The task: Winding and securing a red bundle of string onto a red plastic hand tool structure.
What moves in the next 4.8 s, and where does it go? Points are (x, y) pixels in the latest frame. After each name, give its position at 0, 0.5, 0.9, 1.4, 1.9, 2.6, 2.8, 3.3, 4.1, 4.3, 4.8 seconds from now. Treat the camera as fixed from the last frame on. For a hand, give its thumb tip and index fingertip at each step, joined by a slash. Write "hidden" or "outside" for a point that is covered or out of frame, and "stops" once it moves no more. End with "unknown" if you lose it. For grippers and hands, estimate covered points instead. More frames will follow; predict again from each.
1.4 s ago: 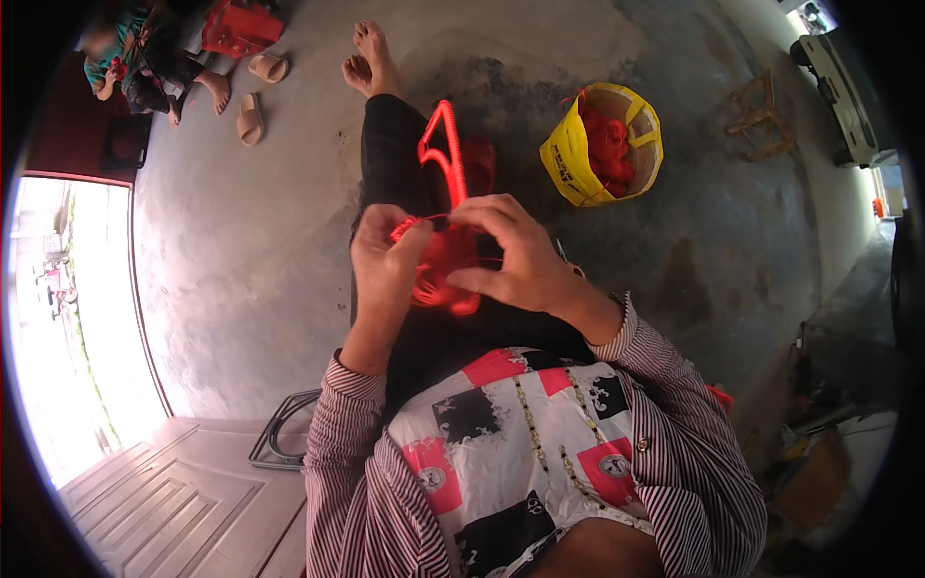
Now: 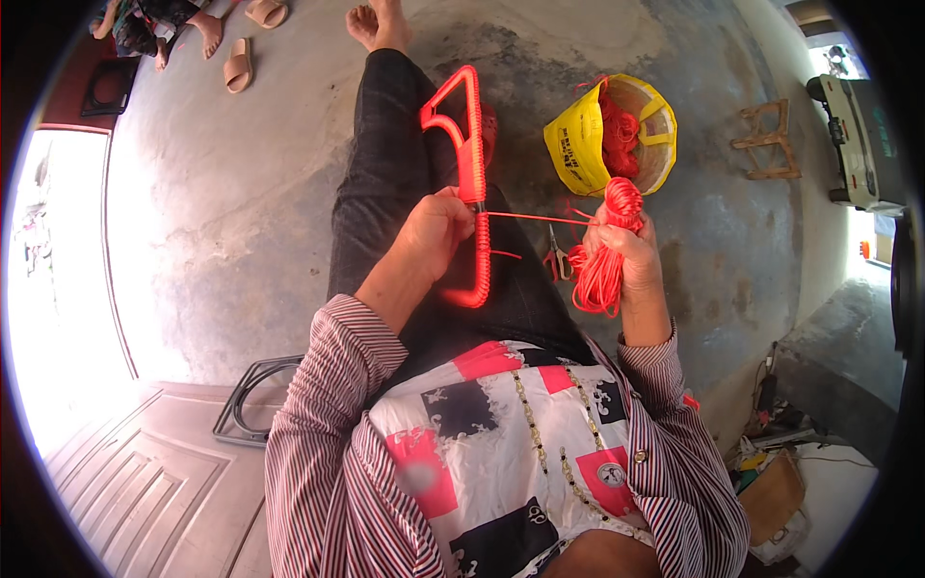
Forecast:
red string bundle: (608, 246) (549, 254) (397, 189) (429, 273) (607, 166) (562, 219) (597, 256) (654, 268) (462, 240) (557, 203) (565, 222)
left hand: (466, 203)/(473, 199) (547, 269)/(543, 225) (345, 196)/(381, 146) (417, 274)/(422, 252) (442, 204)/(450, 177) (464, 205)/(475, 189) (467, 206)/(480, 193) (474, 183)/(471, 174) (440, 186)/(441, 189) (433, 157)/(454, 164) (464, 211)/(465, 185)
right hand: (604, 228)/(600, 224) (568, 237)/(527, 191) (563, 187)/(478, 202) (486, 256)/(479, 225) (655, 195)/(648, 155) (566, 199)/(550, 197) (611, 246)/(588, 233) (645, 272)/(609, 222) (472, 254)/(478, 191) (602, 215)/(579, 165) (575, 203)/(563, 182)

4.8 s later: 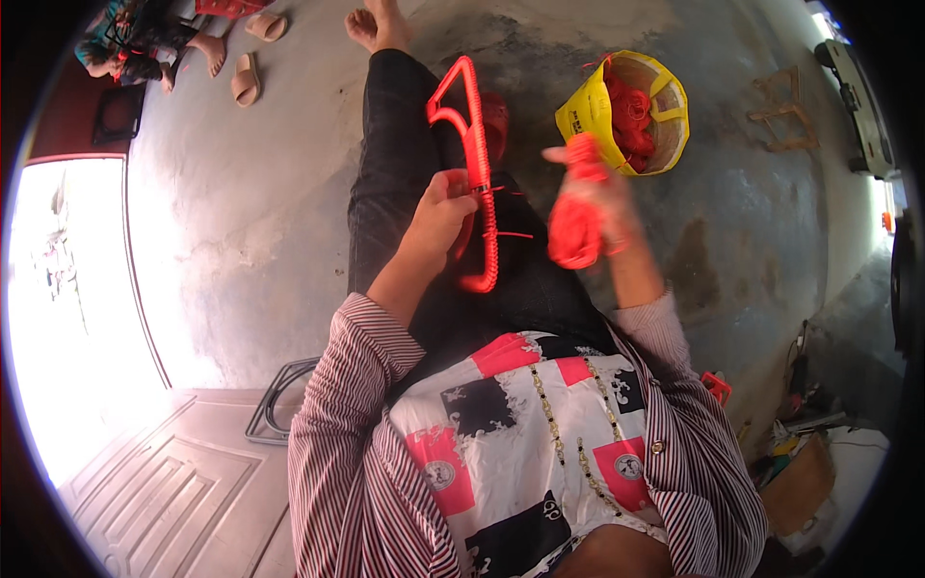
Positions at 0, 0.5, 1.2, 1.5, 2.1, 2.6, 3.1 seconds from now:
red string bundle: (578, 205) (585, 222) (515, 214) (361, 175) (510, 209) (570, 152) (696, 169)
left hand: (475, 202)/(475, 176) (474, 190)/(480, 187) (507, 224)/(521, 196) (350, 189)/(354, 158) (457, 207)/(450, 173) (484, 192)/(496, 180) (489, 190)/(496, 180)
right hand: (586, 184)/(573, 164) (574, 209)/(575, 202) (577, 224)/(516, 196) (582, 171)/(552, 159) (546, 210)/(543, 176) (629, 142)/(592, 114) (729, 145)/(691, 114)

